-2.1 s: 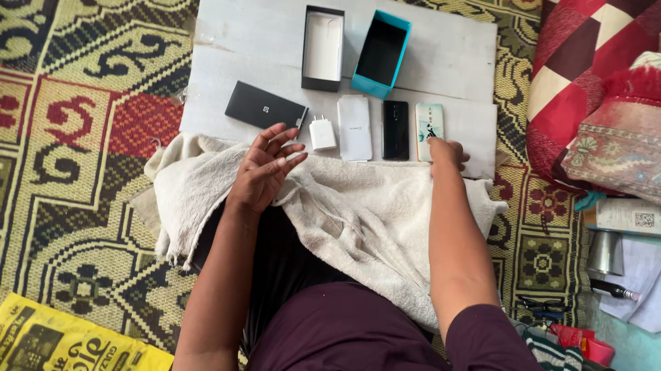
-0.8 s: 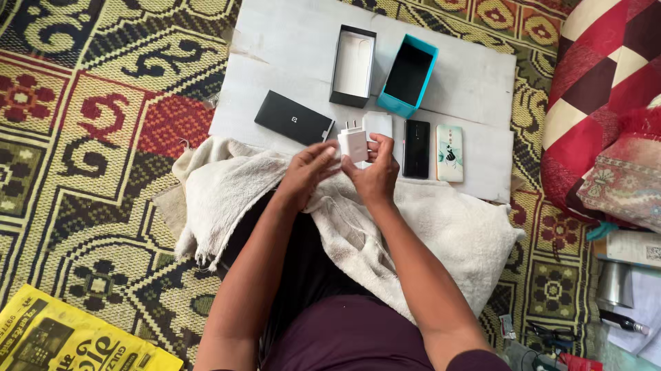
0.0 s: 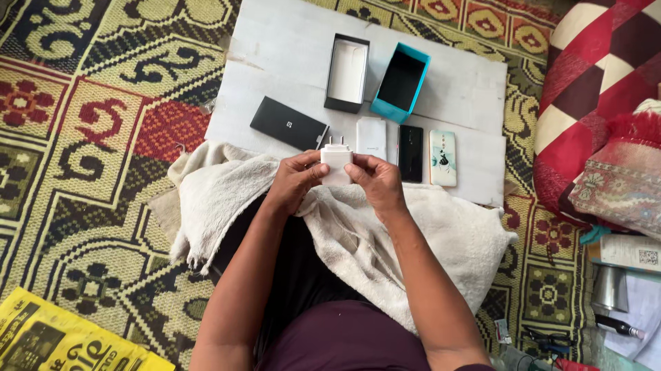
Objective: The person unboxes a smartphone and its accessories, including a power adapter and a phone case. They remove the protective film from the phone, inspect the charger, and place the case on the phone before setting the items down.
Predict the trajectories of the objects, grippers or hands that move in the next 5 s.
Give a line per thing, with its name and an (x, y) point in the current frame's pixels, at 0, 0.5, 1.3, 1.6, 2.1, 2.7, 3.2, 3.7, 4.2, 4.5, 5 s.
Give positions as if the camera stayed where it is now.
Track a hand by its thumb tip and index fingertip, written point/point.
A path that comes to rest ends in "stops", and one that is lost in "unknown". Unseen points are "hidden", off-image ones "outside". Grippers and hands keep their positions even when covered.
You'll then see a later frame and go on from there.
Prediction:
white power adapter: (336, 165) (390, 192) (428, 193) (431, 188) (433, 188) (442, 186) (413, 174) (404, 171) (443, 185) (454, 180) (449, 180)
off-white towel: (351, 227) (355, 223) (360, 235) (326, 235) (353, 240) (337, 236) (331, 235) stops
left hand: (325, 168)/(332, 157) (288, 200)/(310, 174) (177, 247)/(187, 238) (75, 303)/(78, 298) (261, 297)/(266, 286) (279, 333)/(276, 329) (369, 186)/(369, 152) (373, 176)/(367, 154) (393, 198)/(383, 174) (387, 190)/(384, 167) (314, 166)/(314, 148)
right hand: (349, 167)/(346, 158) (399, 191)/(394, 183) (429, 191)/(421, 181) (430, 186)/(420, 173) (432, 184)/(422, 172) (434, 178)/(423, 170) (411, 169)/(396, 163) (396, 170)/(394, 151) (443, 174)/(403, 154) (456, 167)/(409, 150) (453, 163)/(410, 153)

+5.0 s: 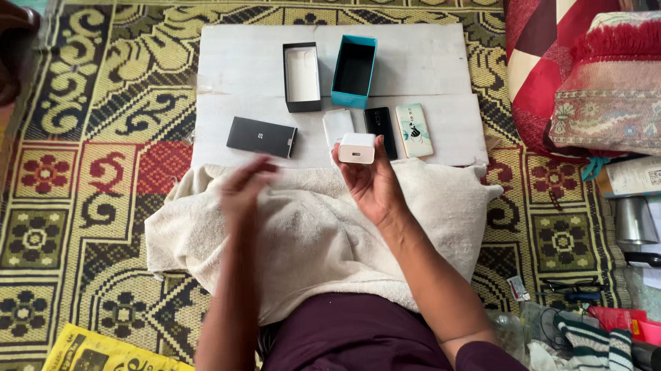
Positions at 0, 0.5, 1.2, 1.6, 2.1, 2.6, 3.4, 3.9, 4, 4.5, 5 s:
white power adapter: (356, 148) (331, 136) (306, 144) (306, 148) (302, 147) (298, 141) stops
translucent protective phone film: (338, 126) (338, 126) (338, 126) (338, 126) (338, 126) (338, 126) (337, 133) (347, 135) (334, 138) (324, 134) (294, 163)
left hand: (267, 171)/(264, 156) (209, 162)/(187, 140) (213, 152)/(200, 132) (221, 149)/(208, 133) (225, 149)/(212, 134) (225, 146)/(213, 132) (223, 149)/(212, 134) (239, 154)/(227, 136) (249, 157)/(239, 141) (301, 152)/(284, 146) (285, 179)/(316, 134)
right hand: (385, 137)/(349, 139) (352, 131)/(340, 130) (320, 137)/(327, 145) (323, 144)/(334, 142) (317, 163)/(317, 133) (317, 161)/(314, 134) (328, 160)/(352, 147) (342, 162)/(362, 144) (340, 158)/(359, 145) (324, 172)/(339, 150) (332, 195)/(340, 165)

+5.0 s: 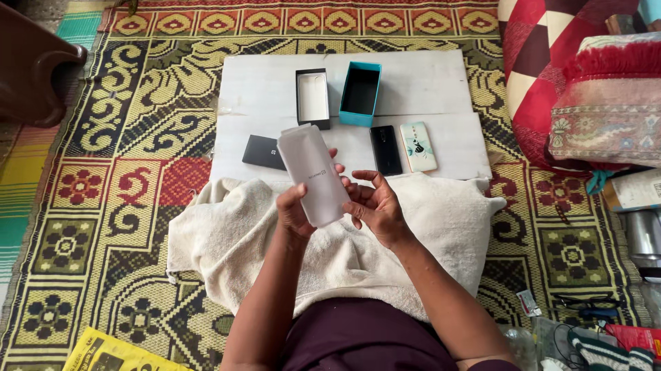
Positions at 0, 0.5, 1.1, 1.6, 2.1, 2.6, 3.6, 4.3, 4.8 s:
translucent protective phone film: (313, 175) (317, 171) (342, 171) (339, 171) (345, 183) (345, 180) (344, 162) (316, 169) (316, 169)
left hand: (305, 189)/(333, 151) (330, 168)/(322, 147) (331, 175)/(337, 167) (330, 179)/(330, 170) (338, 187)/(338, 180) (328, 187)/(319, 171) (235, 173)/(229, 148) (233, 155)/(228, 154) (249, 155)/(243, 160)
right hand: (348, 206)/(355, 180) (335, 226)/(342, 198) (365, 193)/(360, 196) (360, 197)/(358, 193) (371, 190)/(365, 187) (364, 187)/(363, 186) (364, 162)/(368, 156) (313, 137)/(307, 115) (313, 129)/(312, 125)

